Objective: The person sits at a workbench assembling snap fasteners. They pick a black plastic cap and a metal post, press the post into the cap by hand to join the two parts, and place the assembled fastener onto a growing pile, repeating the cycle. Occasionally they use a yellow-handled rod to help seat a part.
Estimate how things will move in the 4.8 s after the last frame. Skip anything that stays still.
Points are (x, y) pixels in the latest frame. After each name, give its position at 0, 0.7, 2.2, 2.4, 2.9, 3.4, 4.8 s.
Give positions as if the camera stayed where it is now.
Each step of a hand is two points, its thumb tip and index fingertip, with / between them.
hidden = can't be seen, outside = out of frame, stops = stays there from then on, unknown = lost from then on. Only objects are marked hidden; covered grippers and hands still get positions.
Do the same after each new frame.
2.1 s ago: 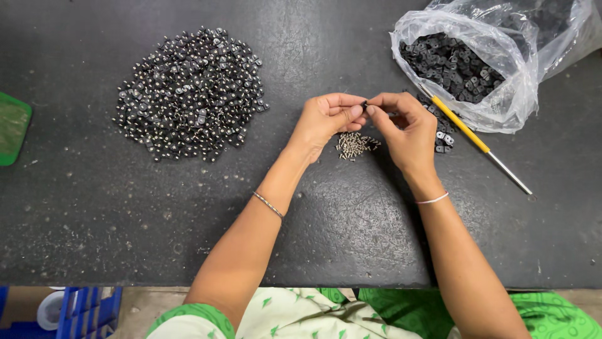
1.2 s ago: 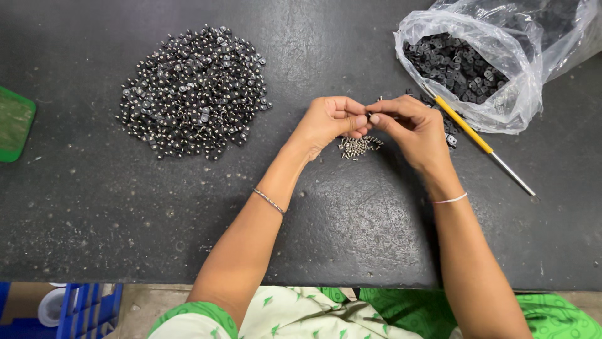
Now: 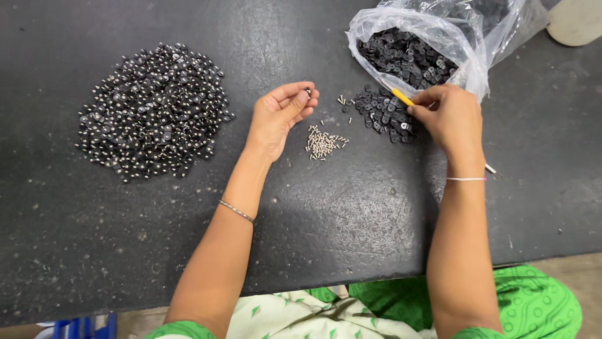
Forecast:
yellow-handled metal rod: (438, 127) (377, 119) (373, 125) (370, 125) (374, 118) (383, 114) (441, 117)
black plastic fastener cap: (308, 91) (301, 91) (298, 96) (296, 95) (299, 99) (296, 91) (334, 109)
left hand: (304, 94)/(311, 86) (298, 95)/(301, 88) (295, 99)/(298, 91) (295, 99)/(298, 91) (297, 102)/(300, 93) (292, 95)/(293, 85) (328, 109)/(326, 100)
right hand: (415, 112)/(419, 102) (346, 113)/(347, 99) (344, 113)/(340, 107) (340, 120)/(347, 109) (345, 114)/(347, 105) (352, 110)/(356, 99) (341, 109)/(338, 105)

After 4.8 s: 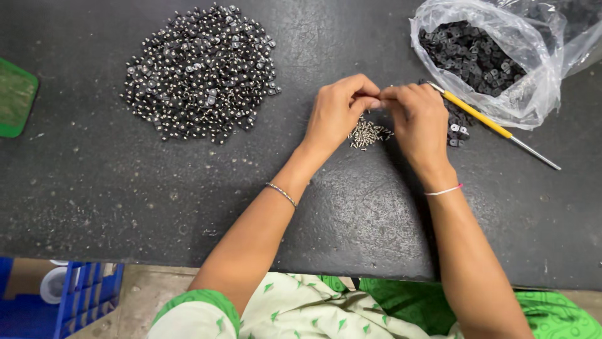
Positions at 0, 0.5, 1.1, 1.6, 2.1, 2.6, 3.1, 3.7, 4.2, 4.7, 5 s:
black plastic fastener cap: (380, 100) (380, 98) (380, 96) (386, 104) (366, 82) (367, 86) (368, 86) (384, 102) (387, 107) (327, 56) hidden
left hand: (375, 99)/(374, 89) (361, 90)/(364, 84) (375, 100)/(375, 94) (379, 106)/(381, 99) (362, 82)/(363, 77) (367, 93)/(374, 79) (367, 94)/(371, 82) (379, 109)/(378, 102) (383, 112)/(382, 107) (321, 62)/(319, 53) (252, 53)/(246, 24)
right hand: (387, 102)/(385, 96) (371, 115)/(372, 106) (385, 104)/(390, 97) (392, 107)/(394, 98) (401, 134)/(400, 122) (396, 139)/(392, 126) (392, 141)/(388, 129) (397, 111)/(400, 106) (396, 110)/(399, 100) (442, 83)/(446, 71) (425, 108)/(427, 96)

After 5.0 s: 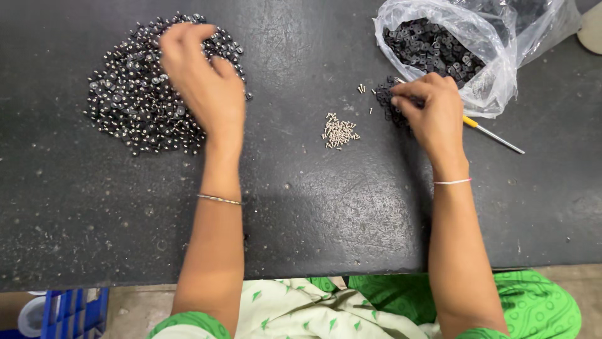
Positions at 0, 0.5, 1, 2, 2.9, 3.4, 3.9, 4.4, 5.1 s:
black plastic fastener cap: hidden hidden (379, 87) (350, 95) (356, 103) (347, 86) (339, 87) (354, 97) (359, 104)
left hand: (220, 59)/(210, 31) (330, 96)/(333, 77) (348, 96)/(347, 82) (346, 101)/(346, 93) (353, 107)/(353, 100) (345, 93)/(345, 85) (339, 93)/(342, 81) (351, 104)/(349, 97) (357, 109)/(355, 105)
right hand: (396, 102)/(397, 90) (398, 100)/(398, 87) (384, 93)/(385, 86) (361, 113)/(363, 108) (364, 105)/(366, 95) (362, 115)/(361, 102) (356, 120)/(358, 112) (366, 99)/(367, 92) (364, 104)/(364, 95)

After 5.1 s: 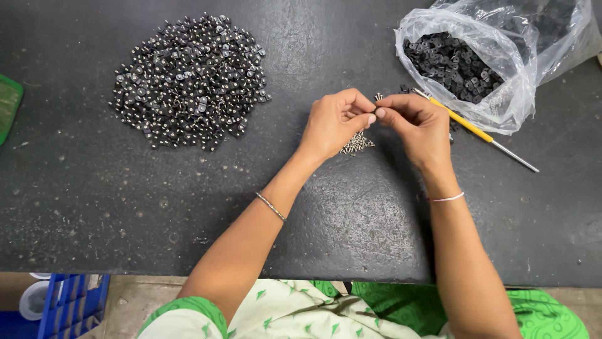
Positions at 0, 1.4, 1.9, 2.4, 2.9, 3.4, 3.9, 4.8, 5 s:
black plastic fastener cap: hidden (367, 104) (324, 70) (337, 82) (337, 80) (342, 82) (358, 95) (373, 107) (374, 109)
left hand: (372, 117)/(370, 113) (361, 103)/(358, 95) (322, 74)/(318, 71) (334, 86)/(329, 82) (335, 84)/(330, 81) (339, 85)/(334, 85) (354, 98)/(353, 93) (369, 112)/(369, 104) (370, 112)/(372, 106)
right hand: (379, 112)/(380, 104) (371, 113)/(375, 104) (315, 149)/(320, 109) (327, 132)/(341, 90) (416, 109)/(402, 105) (417, 104)/(410, 95) (392, 134)/(391, 124) (380, 110)/(384, 109) (381, 110)/(385, 99)

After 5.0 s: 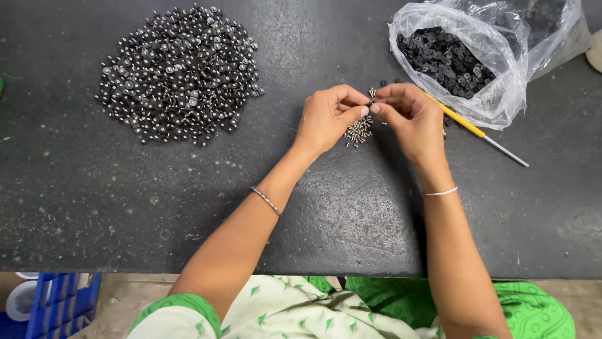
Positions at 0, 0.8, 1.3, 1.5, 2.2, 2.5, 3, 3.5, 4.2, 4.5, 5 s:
black plastic fastener cap: (369, 105) (351, 84) (369, 99) (371, 102) (372, 104) (251, 39) hidden hidden hidden hidden hidden
small metal post: hidden (384, 124) (374, 101) (374, 102) hidden hidden hidden hidden hidden hidden hidden
left hand: (365, 108)/(366, 102) (351, 88)/(349, 83) (363, 105)/(364, 97) (366, 108)/(366, 100) (368, 108)/(368, 100) (246, 47)/(243, 35) (322, 76)/(325, 65) (369, 92)/(377, 93) (368, 88)/(371, 83) (373, 66)/(378, 58) (344, 41)/(356, 49)
right hand: (375, 106)/(379, 95) (389, 129)/(388, 117) (379, 105)/(383, 103) (378, 105)/(382, 103) (379, 102)/(378, 99) (441, 77)/(438, 73) (393, 96)/(395, 89) (384, 99)/(390, 93) (385, 93)/(391, 92) (388, 87)/(393, 85) (370, 99)/(360, 87)

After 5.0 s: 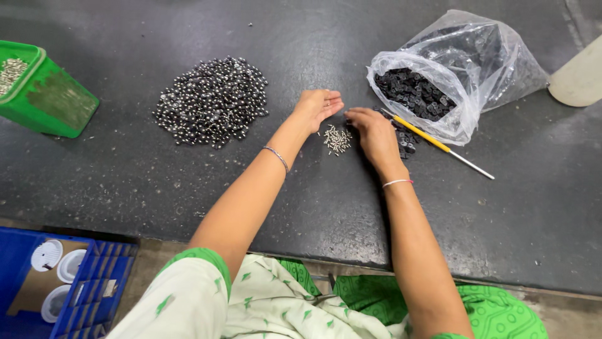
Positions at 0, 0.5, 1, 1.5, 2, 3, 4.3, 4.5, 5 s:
left hand: (335, 81)/(346, 87) (339, 90)/(346, 99) (355, 90)/(362, 102) (362, 105)/(368, 102) (274, 83)/(273, 87) (314, 98)/(322, 74) (314, 120)/(316, 117) (319, 111)/(318, 110) (317, 100)/(315, 98)
right hand: (357, 124)/(349, 115) (354, 120)/(351, 121) (361, 116)/(361, 111) (368, 109)/(368, 103) (360, 122)/(359, 117) (360, 123)/(359, 117) (362, 121)/(360, 115) stops

